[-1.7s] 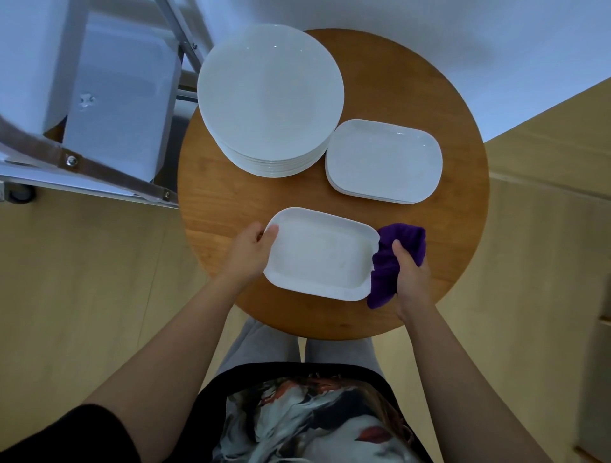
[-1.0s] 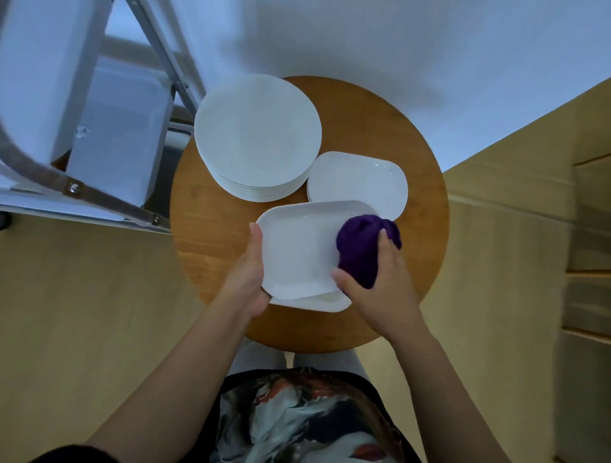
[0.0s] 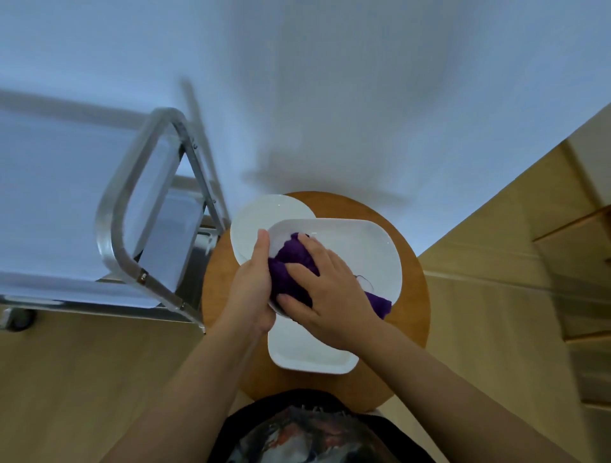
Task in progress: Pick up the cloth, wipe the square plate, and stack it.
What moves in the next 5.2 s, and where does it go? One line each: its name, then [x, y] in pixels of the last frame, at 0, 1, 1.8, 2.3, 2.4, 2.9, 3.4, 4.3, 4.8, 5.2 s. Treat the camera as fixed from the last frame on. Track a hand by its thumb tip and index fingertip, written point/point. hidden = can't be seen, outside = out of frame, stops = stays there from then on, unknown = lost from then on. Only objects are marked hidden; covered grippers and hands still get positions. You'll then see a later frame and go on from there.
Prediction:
purple cloth: [301, 270] [324, 260] [366, 231] [350, 249] [350, 252] [379, 263] [378, 282] [422, 206] [328, 197] [359, 272]
white rounded rectangular plate: [334, 267] [310, 241] [337, 244] [343, 202] [346, 197] [322, 206] [322, 204] [349, 235] [341, 171] [334, 186]
left hand: [265, 230]/[285, 241] [274, 169]/[298, 214] [276, 197]/[297, 220] [284, 197]/[308, 206] [303, 205]/[318, 209] [283, 176]/[296, 189] [270, 184]/[295, 182] [298, 191]/[289, 240] [276, 138]/[300, 191] [266, 158]/[295, 197]
right hand: [279, 289]/[276, 267] [329, 230]/[328, 200] [346, 185]/[374, 157] [358, 215]/[383, 218] [351, 217]/[375, 216] [362, 220]/[394, 189] [360, 242]/[372, 232] [427, 149]/[436, 110] [298, 203]/[322, 138] [336, 236]/[385, 176]

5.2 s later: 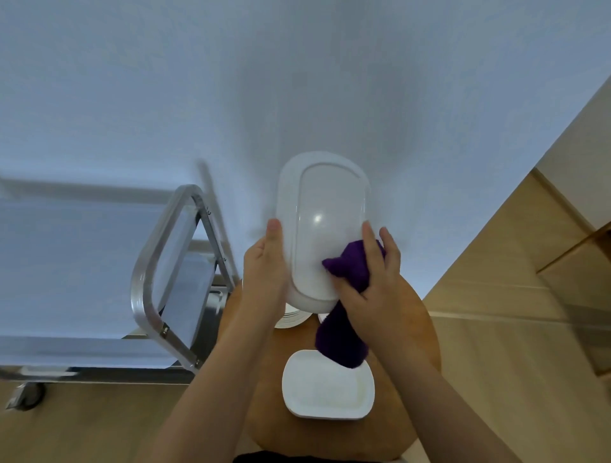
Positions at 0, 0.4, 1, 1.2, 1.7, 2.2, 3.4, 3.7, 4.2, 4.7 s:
purple cloth: [350, 296] [404, 278] [402, 297] [370, 314] [391, 324] [363, 297] [410, 323] [399, 331] [400, 330] [365, 349]
white rounded rectangular plate: [324, 231] [326, 279] [336, 288] [342, 342] [320, 314] [363, 282] [378, 283] [367, 286] [363, 289] [351, 296]
left hand: [272, 216]/[296, 242] [293, 226]/[306, 255] [313, 293]/[300, 230] [328, 317]/[338, 274] [297, 308]/[299, 266] [307, 248]/[322, 258] [336, 318]/[332, 306] [338, 331]/[325, 307] [333, 331]/[326, 315] [290, 380]/[282, 387]
right hand: [330, 270]/[359, 220] [369, 236]/[381, 213] [369, 260]/[381, 221] [320, 294]/[312, 235] [363, 269]/[361, 273] [323, 299]/[338, 269] [396, 310]/[397, 308] [386, 313]/[389, 308] [386, 315]/[392, 306] [355, 351]/[368, 325]

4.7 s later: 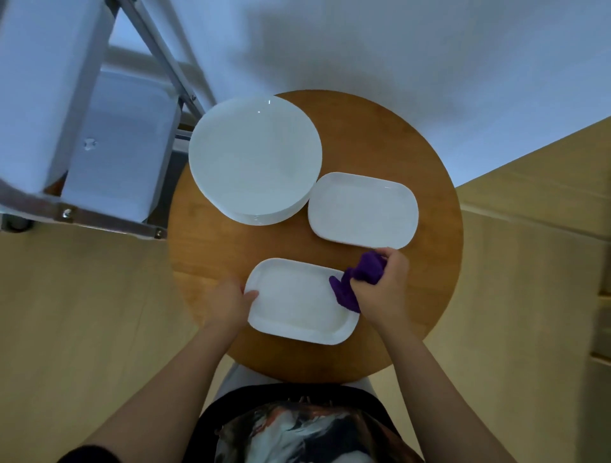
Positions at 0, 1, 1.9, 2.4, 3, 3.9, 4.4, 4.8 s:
purple cloth: [358, 281] [350, 303] [272, 285] [276, 282] [282, 300] [457, 249] [420, 384] [434, 196]
white rounded rectangular plate: [302, 301] [301, 300] [293, 299] [315, 272] [382, 300] [344, 272] [396, 228] [467, 168]
left hand: [255, 287]/[245, 293] [252, 256]/[262, 267] [228, 266]/[260, 275] [203, 232]/[251, 246] [215, 244]/[280, 242] [134, 249]/[227, 220] [96, 144]/[247, 197] unknown
right hand: [343, 280]/[372, 249] [314, 300]/[353, 279] [233, 319]/[242, 272] [229, 314]/[277, 251] [252, 329]/[261, 231] [443, 241]/[521, 210] unknown

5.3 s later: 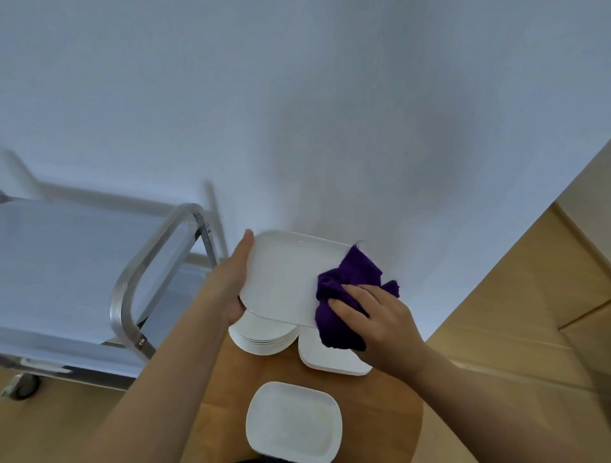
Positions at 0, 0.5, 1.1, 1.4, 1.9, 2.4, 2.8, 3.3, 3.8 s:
purple cloth: [349, 296] [323, 300] [315, 303] [342, 282] [329, 317] [389, 287] [352, 248] [304, 273] [336, 247]
white rounded rectangular plate: [305, 282] [298, 272] [315, 289] [304, 281] [279, 303] [301, 288] [303, 291] [311, 292] [309, 244]
left hand: [251, 228]/[268, 247] [277, 263]/[291, 268] [288, 255]/[301, 262] [268, 234]/[273, 239] [251, 250]/[261, 252] [239, 286]/[267, 271] [265, 235]/[290, 253] [267, 237]/[296, 252] [247, 212]/[280, 215]
right hand: [336, 340]/[330, 296] [313, 338]/[303, 307] [312, 341]/[299, 316] [328, 315]/[321, 286] [338, 359]/[315, 333] [364, 304]/[348, 266] [315, 301]/[335, 221] [285, 289]/[287, 221] [323, 233]/[360, 214]

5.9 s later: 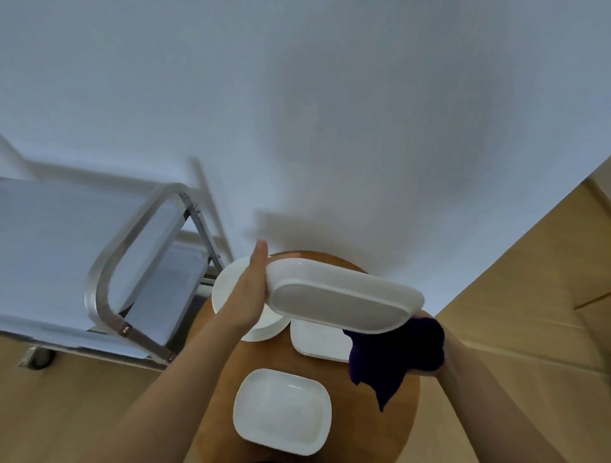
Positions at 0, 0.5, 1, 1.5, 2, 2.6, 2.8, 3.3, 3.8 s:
purple cloth: hidden [410, 341] [378, 340] [382, 338] [335, 371] [337, 416] [327, 424] [328, 406] [272, 362]
white rounded rectangular plate: [344, 296] [349, 339] [335, 339] [330, 336] stops
white rounded rectangular plate: [283, 411] [283, 411] [283, 411] [283, 411] [283, 411] [280, 402] [278, 398] [279, 402] [279, 371]
left hand: [257, 233]/[297, 251] [298, 322]/[304, 336] [296, 327]/[288, 321] [302, 335]/[288, 323] [242, 390]/[234, 395] [245, 384]/[241, 388] [253, 367]/[249, 383] [244, 372]/[258, 378] [241, 342]/[263, 352]

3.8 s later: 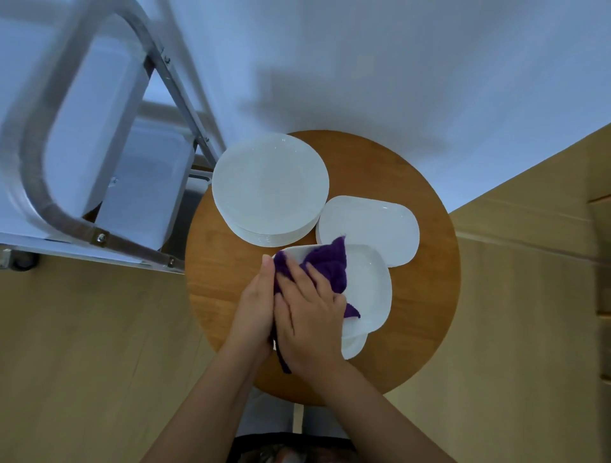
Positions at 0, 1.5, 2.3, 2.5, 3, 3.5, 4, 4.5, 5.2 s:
purple cloth: [315, 277] [399, 256] [429, 192] [449, 214] [440, 259] [458, 291] [532, 80] [438, 117] [584, 152]
white rounded rectangular plate: [332, 291] [414, 343] [399, 150] [388, 211] [376, 150] [418, 150] [433, 199] [455, 271] [411, 167]
left hand: [270, 253]/[299, 264] [311, 180]/[311, 264] [288, 164]/[331, 152] [319, 147]/[337, 173] [290, 61]/[351, 116] [350, 46]/[326, 81] outside/[311, 103] outside/[370, 99] unknown
right hand: [282, 279]/[274, 274] [332, 256]/[340, 163] [434, 148]/[452, 153] [434, 178]/[467, 156] [415, 239]/[416, 219] [474, 234]/[482, 233] [494, 29]/outside outside [523, 96]/[528, 48]

